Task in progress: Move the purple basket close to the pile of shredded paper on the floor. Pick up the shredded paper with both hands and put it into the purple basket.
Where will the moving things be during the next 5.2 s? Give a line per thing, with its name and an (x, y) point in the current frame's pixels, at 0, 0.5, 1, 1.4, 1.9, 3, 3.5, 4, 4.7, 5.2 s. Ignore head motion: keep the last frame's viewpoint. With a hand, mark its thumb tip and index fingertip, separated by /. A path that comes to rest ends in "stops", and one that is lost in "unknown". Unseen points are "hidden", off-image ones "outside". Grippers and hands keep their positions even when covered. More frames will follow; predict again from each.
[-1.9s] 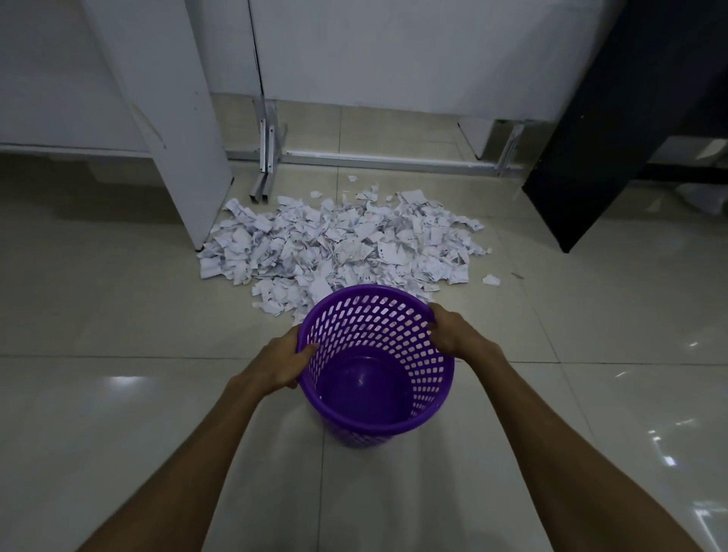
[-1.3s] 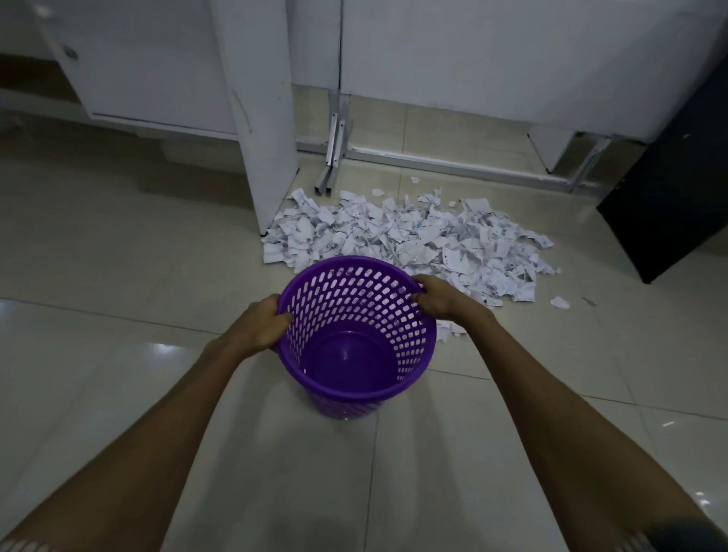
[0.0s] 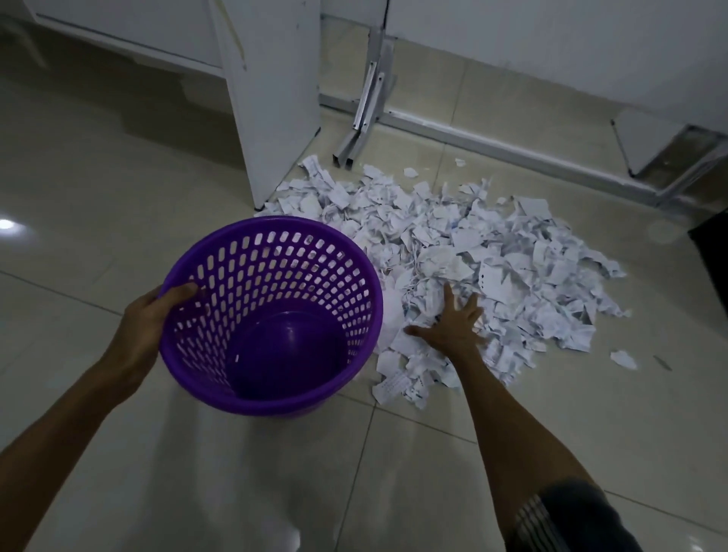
purple plastic basket: (273, 316) (286, 317) (283, 328) stops
handful of shredded paper: (453, 313) (456, 312) (472, 263) (434, 170) (292, 323) (285, 340) stops
handful of shredded paper: hidden hidden hidden hidden hidden (442, 310) (437, 347) (429, 364) (482, 319) (515, 271)
left hand: (193, 288)/(202, 287) (194, 278)/(209, 290) (179, 265)/(161, 247) (223, 265)/(214, 243) (233, 255)/(220, 225) (443, 310)/(414, 278) (438, 356)/(415, 327) (416, 370)/(405, 347) (466, 322)/(447, 297) (476, 292)/(476, 276)
right hand: (403, 329)/(448, 285) (440, 323)/(448, 317) (458, 264)/(459, 268) (390, 172)/(393, 165) (266, 307)/(282, 250) (439, 334)/(465, 290) (442, 372)/(445, 333) (426, 399)/(454, 341) (491, 334)/(506, 306) (510, 279)/(525, 256)

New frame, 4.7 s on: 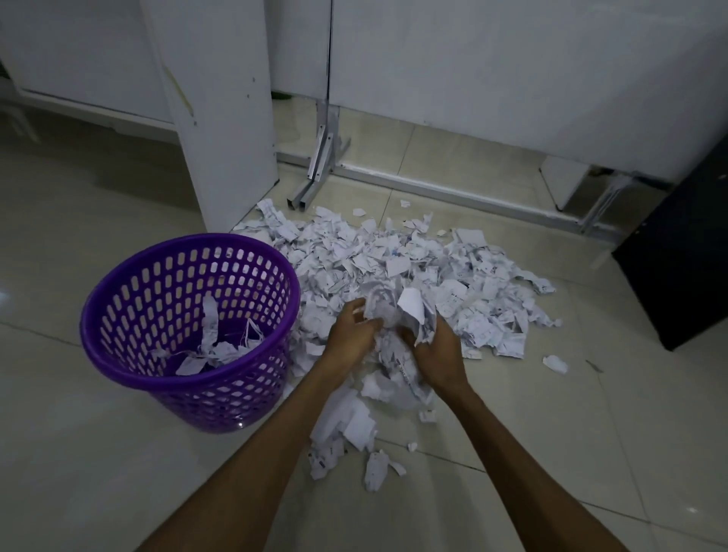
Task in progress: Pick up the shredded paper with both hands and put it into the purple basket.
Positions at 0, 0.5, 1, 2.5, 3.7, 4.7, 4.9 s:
handful of shredded paper: (398, 316) (405, 260) (253, 213) (226, 336) (226, 336) hidden hidden
handful of shredded paper: hidden hidden hidden (384, 308) (390, 299) (240, 248) (221, 262)
left hand: (379, 317)/(366, 298) (371, 279)/(375, 268) (232, 236)/(240, 229) (371, 290)/(363, 280) (382, 314)/(379, 287) (202, 266)/(209, 234) (182, 274)/(194, 251)
right hand: (401, 325)/(416, 301) (392, 261)/(408, 245) (226, 216)/(250, 200) (397, 301)/(413, 292) (388, 316)/(413, 288) (222, 262)/(248, 230) (199, 267)/(228, 240)

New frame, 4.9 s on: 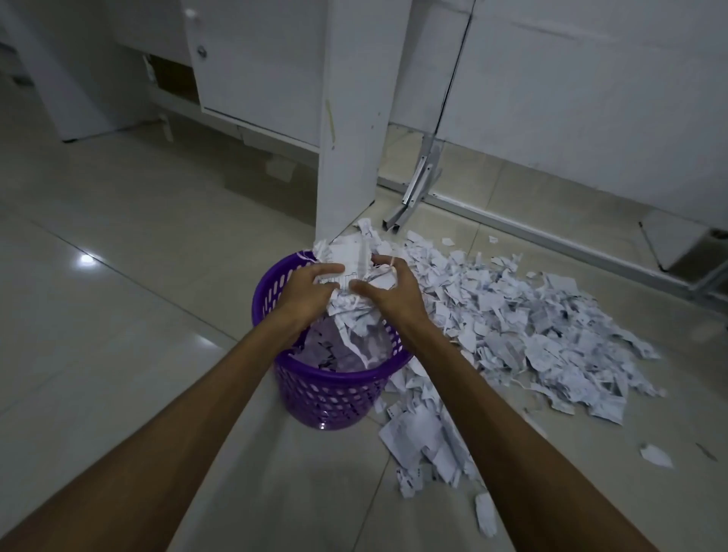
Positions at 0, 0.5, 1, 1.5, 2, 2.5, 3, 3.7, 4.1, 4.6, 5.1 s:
handful of shredded paper: (350, 275) (349, 324) (349, 324) (349, 324) (349, 324) (349, 324) (349, 324) (349, 324) (349, 324) hidden hidden
handful of shredded paper: hidden hidden hidden (436, 425) (436, 425) (436, 425) (434, 422) (420, 421) (471, 384) (478, 277) (369, 276)
left hand: (333, 282)/(343, 264) (376, 277)/(379, 257) (416, 285)/(430, 272) (435, 411)/(423, 392) (474, 420)/(450, 388) (479, 418)/(453, 386) (442, 400)/(435, 385) (435, 413)/(439, 396) (450, 389)/(460, 360) (424, 320)/(441, 298) (342, 314)/(339, 296)
right hand: (352, 279)/(373, 259) (405, 301)/(389, 262) (455, 301)/(451, 291) (512, 395)/(517, 388) (556, 395)/(561, 391) (547, 418)/(564, 416) (458, 447)/(499, 387) (432, 427)/(440, 408) (484, 383)/(492, 391) (468, 277)/(473, 276) (351, 281)/(366, 273)

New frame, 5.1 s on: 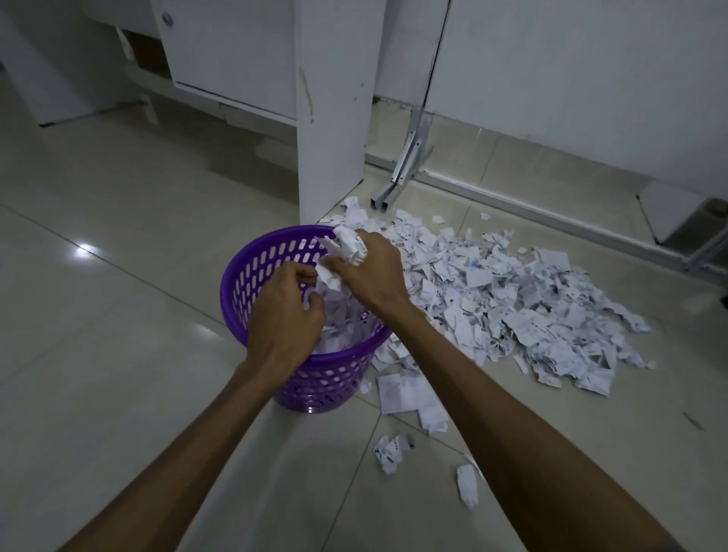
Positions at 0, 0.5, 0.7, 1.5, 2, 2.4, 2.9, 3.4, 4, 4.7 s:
handful of shredded paper: (345, 250) (347, 312) (347, 312) (347, 312) (347, 312) (347, 312) (347, 312) hidden hidden hidden
handful of shredded paper: (409, 398) (409, 398) (409, 398) (409, 398) (404, 399) (405, 412) (479, 345) (459, 244) (352, 264) hidden
left hand: (314, 289)/(310, 270) (321, 279)/(323, 264) (374, 300)/(383, 290) (401, 427)/(391, 379) (387, 409)/(400, 387) (389, 406)/(406, 398) (434, 372)/(453, 345) (415, 304)/(424, 267) (310, 269)/(308, 245) (446, 278)/(453, 254)
right hand: (323, 255)/(340, 247) (370, 250)/(366, 247) (422, 270)/(418, 267) (405, 476)/(465, 414) (385, 429)/(422, 375) (414, 416)/(414, 406) (477, 345)/(478, 357) (450, 243)/(450, 255) (331, 273)/(344, 250) (481, 295)/(476, 291)

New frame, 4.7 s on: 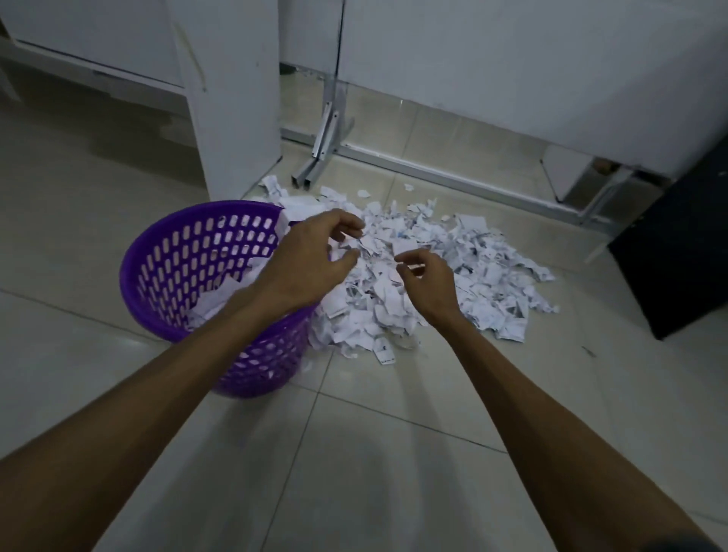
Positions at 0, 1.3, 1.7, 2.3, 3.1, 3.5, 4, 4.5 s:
handful of shredded paper: hidden (391, 346) (382, 350) (387, 337) (362, 210) (315, 213) (224, 221) (266, 301)
left hand: (360, 251)/(365, 225) (380, 345)/(378, 319) (360, 356)/(355, 332) (367, 342)/(369, 323) (355, 229)/(341, 196) (290, 229)/(283, 210) (188, 229)/(194, 224) (271, 215)/(260, 182)
right hand: (402, 265)/(398, 262) (403, 367)/(402, 325) (394, 351)/(415, 324) (397, 330)/(405, 338) (357, 207)/(366, 201) (302, 212)/(322, 207) (217, 237)/(245, 210) (313, 228)/(304, 223)

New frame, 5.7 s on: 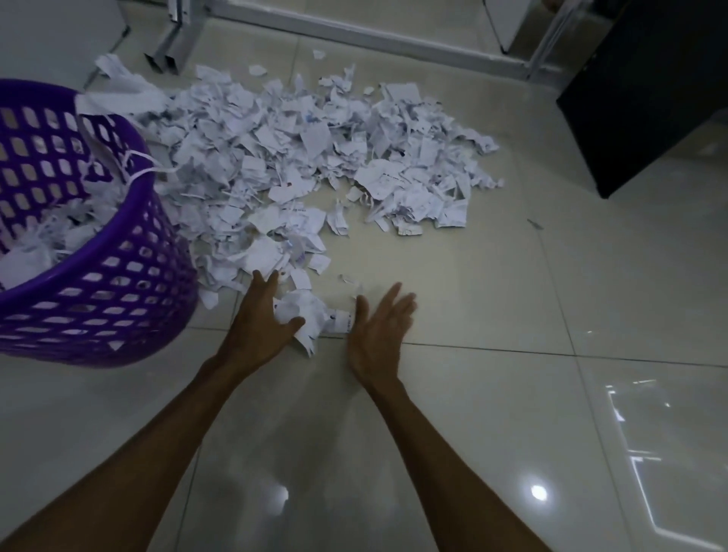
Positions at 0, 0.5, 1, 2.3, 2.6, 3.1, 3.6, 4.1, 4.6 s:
handful of shredded paper: (305, 313) (282, 267) (297, 264) (316, 239) (330, 183) (151, 60) (42, 189) (42, 209) (42, 209)
left hand: (300, 318)/(271, 269) (279, 290)/(252, 241) (289, 284)/(274, 241) (290, 246)/(288, 225) (297, 192)/(298, 165) (76, 74)/(53, 16) outside (192, 121)/(189, 68) (290, 215)/(260, 181)
right hand: (360, 300)/(398, 287) (290, 256)/(305, 221) (302, 249)/(299, 246) (317, 256)/(323, 253) (323, 197)/(331, 196) (107, 74)/(125, 62) (8, 197)/outside (241, 142)/(232, 138) (396, 191)/(419, 168)

